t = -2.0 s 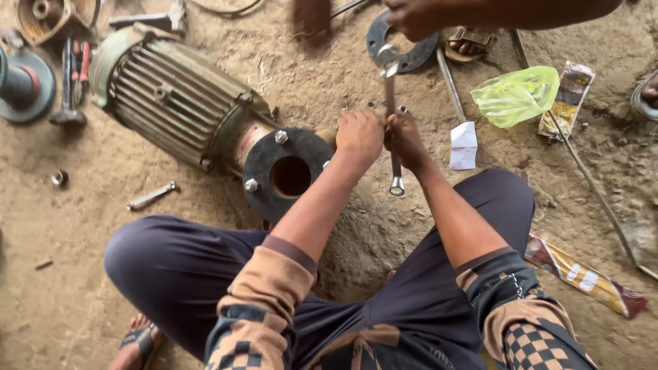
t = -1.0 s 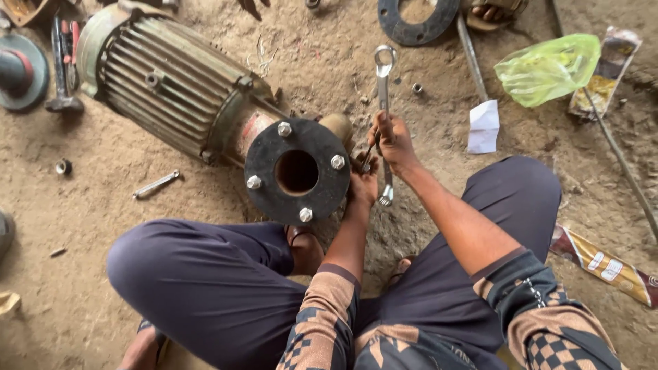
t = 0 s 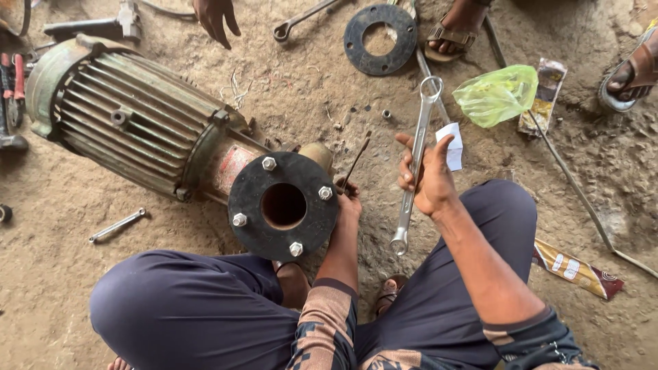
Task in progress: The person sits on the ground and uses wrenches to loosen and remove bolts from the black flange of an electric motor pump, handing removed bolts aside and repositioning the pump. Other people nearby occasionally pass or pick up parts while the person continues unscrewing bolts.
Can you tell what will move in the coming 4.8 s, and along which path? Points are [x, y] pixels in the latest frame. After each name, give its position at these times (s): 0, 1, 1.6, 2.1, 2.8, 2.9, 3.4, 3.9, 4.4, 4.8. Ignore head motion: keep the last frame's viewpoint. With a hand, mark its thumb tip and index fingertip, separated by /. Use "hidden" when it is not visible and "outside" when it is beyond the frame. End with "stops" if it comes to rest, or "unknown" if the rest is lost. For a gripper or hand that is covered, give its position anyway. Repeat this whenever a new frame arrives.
long silver double ring spanner: [415, 164] [374, 251] [380, 206] [398, 229] [376, 217] [378, 216] [375, 199] [378, 186] [379, 180] [392, 164]
rusty open-end wrench: [356, 162] [357, 163] [365, 161] [372, 161] [372, 180] [372, 181] [363, 178] [363, 169] [359, 176] [370, 143]
left hand: [337, 174]/[341, 168] [328, 167]/[342, 168] [317, 184]/[329, 181] [156, 362]/[147, 340] outside/[153, 356] outside/[150, 358] outside/[153, 367] [293, 220]/[299, 212] [343, 159]/[338, 156] [387, 126]/[379, 116]
right hand: [455, 137]/[399, 140] [365, 208]/[363, 231] [357, 191]/[359, 205] [387, 152]/[398, 134] [385, 221]/[362, 153] [394, 244]/[364, 152] [376, 191]/[381, 149] [376, 170]/[378, 137] [389, 147]/[378, 145] [417, 135]/[407, 141]

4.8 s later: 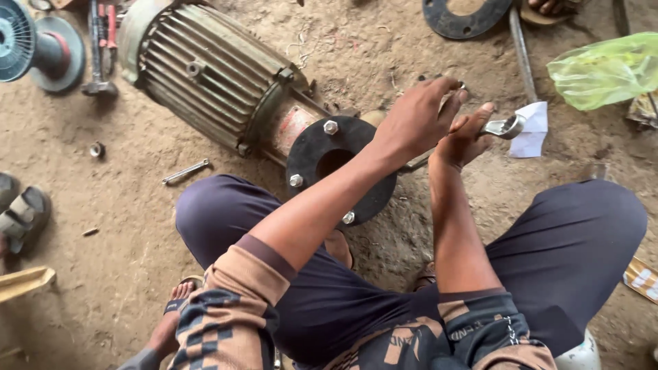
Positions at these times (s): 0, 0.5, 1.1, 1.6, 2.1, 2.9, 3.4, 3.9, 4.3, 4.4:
long silver double ring spanner: [458, 142] [447, 149] [442, 147] [449, 152] [450, 152] [449, 133] [453, 128] [468, 134] [453, 137] [452, 127]
rusty open-end wrench: [437, 116] hidden hidden [407, 156] [407, 152] hidden hidden hidden [396, 62] [371, 78]
left hand: [462, 98]/[454, 86] [497, 123]/[450, 98] [455, 177]/[458, 96] [435, 181]/[438, 123] [468, 108]/[460, 123] [446, 89]/[452, 127] [459, 85]/[454, 114] [452, 51]/[434, 72] [438, 95]/[402, 79] [420, 108]/[387, 99]
right hand: [493, 112]/[480, 118] [483, 123]/[466, 106] [465, 130]/[454, 106] [461, 126]/[469, 105] [497, 113]/[470, 129] [485, 74]/[494, 98] [491, 58]/[498, 79] [501, 103]/[492, 112] [446, 120]/[427, 139] [448, 116]/[430, 133]

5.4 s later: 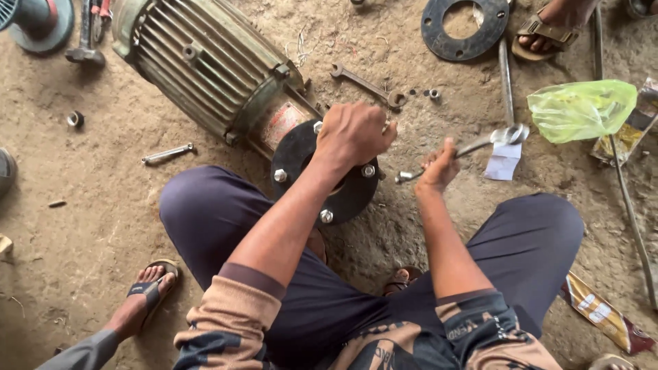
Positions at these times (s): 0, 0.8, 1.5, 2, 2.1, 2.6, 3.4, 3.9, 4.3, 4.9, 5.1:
long silver double ring spanner: [460, 153] [446, 174] [428, 183] [449, 136] [443, 126] [435, 139] [439, 178] [438, 187] [435, 136] [486, 162] [486, 162]
left hand: [394, 124]/[370, 132] [397, 124]/[372, 131] [393, 121]/[370, 130] [397, 125]/[377, 130] [398, 126]/[377, 131] [399, 125]/[381, 131] [393, 126]/[377, 128] [390, 128]/[375, 135] [396, 125]/[377, 136] [388, 95]/[371, 115] [377, 99]/[364, 116]
right hand: [450, 137]/[442, 157] [433, 163]/[430, 179] [414, 169]/[417, 180] [447, 117]/[433, 131] [447, 109]/[435, 126] [457, 109]/[474, 120] [441, 157]/[438, 175] [448, 162]/[433, 176] [451, 98]/[447, 125] [436, 126]/[455, 121] [375, 96]/[381, 76]

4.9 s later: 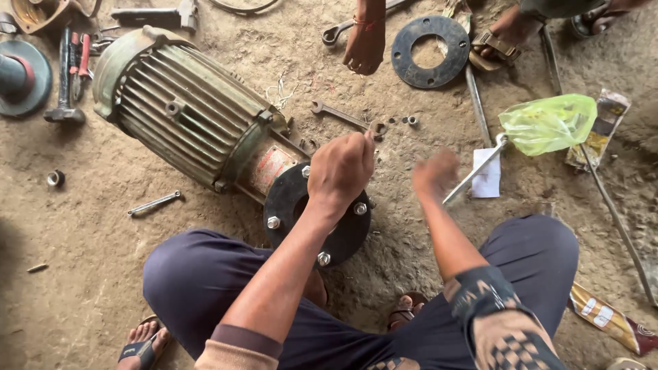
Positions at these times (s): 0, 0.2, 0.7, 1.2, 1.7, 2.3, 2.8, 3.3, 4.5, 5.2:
rusty open-end wrench: [349, 119] [349, 119] [400, 150] [425, 189] [404, 194] [410, 191] [402, 159] [437, 159] [411, 193] [401, 188]
left hand: [370, 133]/[357, 153] [361, 139]/[350, 156] [367, 139]/[353, 155] [378, 133]/[367, 148] [380, 132]/[366, 150] [381, 134]/[368, 151] [385, 146]/[369, 163] [385, 145]/[368, 160] [391, 144]/[376, 165] [391, 158]/[368, 169]
right hand: [419, 151]/[435, 144] [356, 128]/[360, 109] [393, 151]/[393, 152] [416, 181]/[412, 191] [390, 190]/[388, 200] [395, 184]/[390, 193] [378, 150]/[387, 157] [440, 129]/[430, 141] [444, 173]/[423, 185] [437, 154]/[424, 166]

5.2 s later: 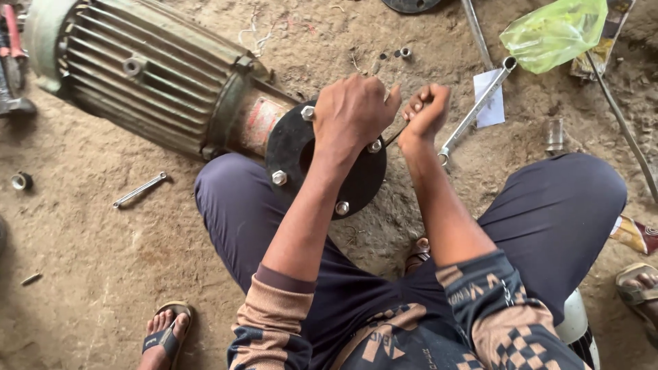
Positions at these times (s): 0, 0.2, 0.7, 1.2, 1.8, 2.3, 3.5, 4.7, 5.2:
rusty open-end wrench: [406, 125] [407, 109] [410, 110] [412, 110] [419, 112] [398, 140] [393, 93] [404, 140] [406, 159]
left hand: [398, 87]/[373, 105] [398, 86]/[372, 103] [393, 95]/[375, 117] [388, 83]/[370, 104] [388, 76]/[372, 101] [386, 73]/[373, 105] [392, 106]/[378, 129] [395, 88]/[373, 109] [395, 87]/[371, 115]
right hand: [441, 81]/[428, 99] [442, 62]/[427, 86] [422, 41]/[452, 57] [422, 75]/[426, 86] [455, 69]/[422, 93] [421, 109]/[410, 122] [422, 42]/[451, 54] [441, 93]/[422, 109] [434, 122]/[429, 122]

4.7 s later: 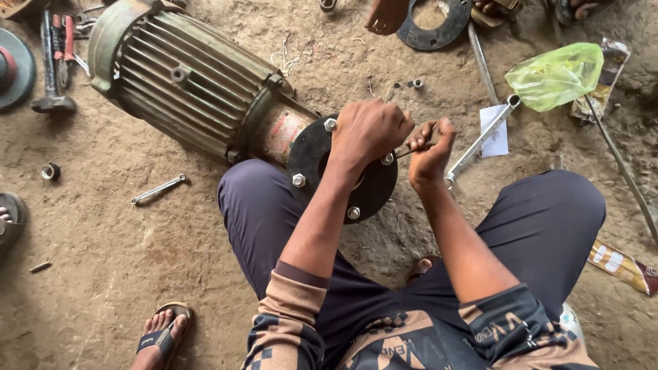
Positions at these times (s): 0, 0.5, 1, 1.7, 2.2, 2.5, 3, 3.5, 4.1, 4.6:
long silver double ring spanner: [481, 140] [481, 140] [481, 140] [481, 140] [481, 140] [481, 140] [481, 140] [481, 140] [480, 142] [493, 149]
rusty open-end wrench: [416, 149] [422, 163] [412, 138] [415, 148] [417, 136] [412, 133] [405, 133] [443, 128] [414, 89] [414, 89]
left hand: [408, 110]/[387, 128] [408, 110]/[385, 134] [409, 113]/[389, 128] [409, 113]/[385, 134] [411, 121]/[386, 138] [413, 123]/[392, 141] [413, 121]/[394, 140] [408, 114]/[384, 132] [409, 112]/[385, 138] [415, 125]/[403, 138]
right hand: [449, 120]/[431, 134] [442, 146]/[437, 145] [444, 96]/[424, 112] [451, 117]/[433, 136] [463, 91]/[438, 106] [445, 78]/[448, 93] [419, 79]/[460, 96] [430, 118]/[437, 126] [479, 129]/[489, 134] [488, 145]/[497, 134]

